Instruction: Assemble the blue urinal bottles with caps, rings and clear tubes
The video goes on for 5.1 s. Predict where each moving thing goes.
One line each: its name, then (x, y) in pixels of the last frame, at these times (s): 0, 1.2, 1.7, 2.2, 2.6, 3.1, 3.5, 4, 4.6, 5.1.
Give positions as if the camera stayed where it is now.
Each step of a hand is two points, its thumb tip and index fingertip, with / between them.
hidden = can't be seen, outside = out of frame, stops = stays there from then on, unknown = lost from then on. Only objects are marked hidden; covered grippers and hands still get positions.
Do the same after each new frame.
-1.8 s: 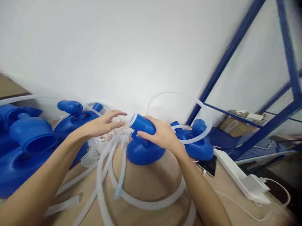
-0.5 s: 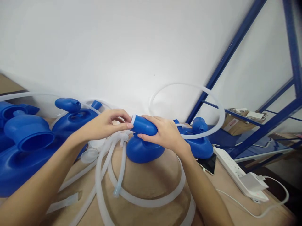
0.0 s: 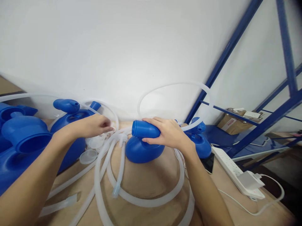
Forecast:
blue funnel with hook: (145, 130) (125, 117) (123, 115) (134, 117) (121, 100) (132, 117) (146, 129) (149, 132) (149, 132) (140, 127)
blue urinal bottle: (144, 149) (144, 149) (144, 149) (144, 149) (144, 149) (144, 149) (144, 149) (148, 156) (149, 155) (142, 151)
clear corrugated tube: (189, 83) (162, 86) (161, 79) (154, 91) (163, 90) (154, 92) (156, 94) (153, 95) stops
left hand: (116, 130)/(103, 132) (125, 122)/(123, 107) (121, 112)/(117, 104) (131, 106)/(121, 112) (114, 97)/(104, 94) (132, 114)/(127, 107) (139, 124)/(136, 116) (155, 153)/(130, 119) (151, 149)/(135, 120) (139, 141)/(131, 117)
right hand: (143, 139)/(142, 120) (147, 121)/(145, 122) (149, 121)/(144, 114) (145, 126)/(157, 125) (184, 102)/(198, 117) (158, 137)/(155, 126) (156, 137)/(157, 133) (162, 133)/(155, 126) (162, 130)/(159, 131) (169, 134)/(159, 121)

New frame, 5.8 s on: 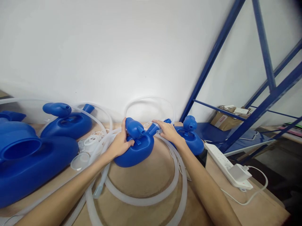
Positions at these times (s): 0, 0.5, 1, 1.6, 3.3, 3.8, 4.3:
blue funnel with hook: (134, 128) (134, 128) (134, 129) (134, 128) hidden (136, 130) (132, 118)
clear corrugated tube: (147, 98) (149, 98) (145, 93) (142, 113) (142, 113) (142, 113) (170, 141)
small white ring: (156, 125) (158, 126) (157, 126) (158, 125) (78, 143) hidden hidden
right hand: (163, 133)/(152, 120) (170, 123)/(159, 112) (165, 134)/(158, 116) (154, 123)/(159, 127) (70, 142)/(83, 138) (154, 112)/(151, 109) (156, 128)/(156, 126)

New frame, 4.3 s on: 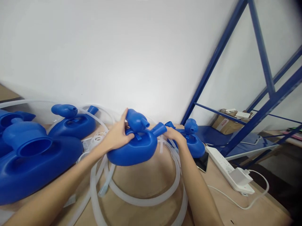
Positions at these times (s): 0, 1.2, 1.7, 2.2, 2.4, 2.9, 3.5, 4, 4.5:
blue funnel with hook: (137, 121) (169, 109) (167, 112) stops
blue urinal bottle: (133, 149) (168, 122) stops
clear corrugated tube: (171, 143) (164, 135) (153, 130) (157, 109) (163, 82) (155, 135) (145, 190) stops
blue urinal bottle with wide funnel: (37, 165) (37, 165) (37, 165) (37, 165) (37, 165) (37, 165) (37, 165) (31, 169) hidden
left hand: (132, 134)/(126, 108) (166, 116)/(164, 102) (160, 121)/(156, 121) (149, 106)/(149, 106) (151, 83)/(155, 78) (119, 136)/(118, 134) unknown
right hand: (157, 131)/(157, 129) (149, 153)/(144, 145) (164, 142)/(161, 143) (168, 128)/(164, 128) (183, 116)/(178, 115) (194, 152)/(183, 147) (178, 187)/(166, 164) (146, 174)/(138, 158) (141, 181)/(130, 160)

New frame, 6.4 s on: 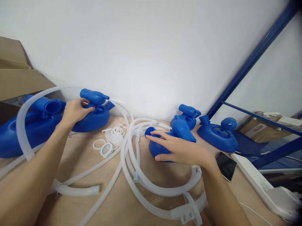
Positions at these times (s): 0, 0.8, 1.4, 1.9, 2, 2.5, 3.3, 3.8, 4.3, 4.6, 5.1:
blue urinal bottle with wide funnel: (166, 144) (171, 142) (168, 130) stops
blue urinal bottle: (90, 119) (76, 127) (143, 158) (170, 160) (171, 161) (166, 163) stops
blue funnel with hook: (94, 97) (95, 86) (151, 115) (156, 128) (155, 132) (167, 143) (170, 142) (171, 150) (173, 145) (174, 151) (177, 151)
white ring: hidden hidden hidden (141, 134) (141, 138) (153, 147) (155, 156) (110, 136) hidden hidden hidden
left hand: (97, 107)/(91, 105) (95, 103)/(85, 95) (155, 133)/(143, 126) (177, 170)/(166, 140) (176, 174)/(165, 140) (174, 194)/(166, 162) (156, 160)/(147, 161) (112, 140)/(110, 137) unknown
right hand: (155, 158)/(146, 137) (160, 140)/(153, 125) (165, 121)/(156, 115) unknown

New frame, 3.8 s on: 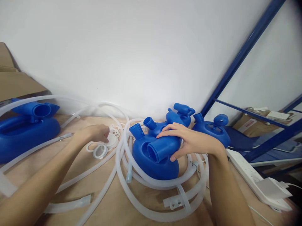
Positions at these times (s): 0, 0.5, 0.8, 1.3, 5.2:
blue funnel with hook: (164, 148) (166, 143) (167, 149) (170, 149) (172, 156)
right hand: (169, 159)/(156, 139) (172, 155)/(157, 131) (174, 163)/(157, 129) (168, 156)/(160, 128) (166, 156)/(166, 134)

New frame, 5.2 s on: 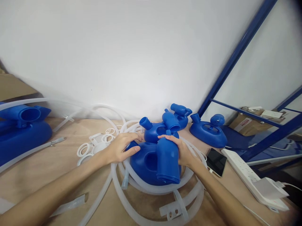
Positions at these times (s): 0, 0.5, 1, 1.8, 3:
blue funnel with hook: (168, 159) (173, 151) (152, 121) (145, 136) (150, 137)
left hand: (140, 147)/(144, 143) (126, 134)/(130, 124) unknown
right hand: (163, 159)/(162, 136) (158, 167)/(157, 134) (151, 131)/(153, 117) (143, 147)/(142, 126) (147, 144)/(148, 131)

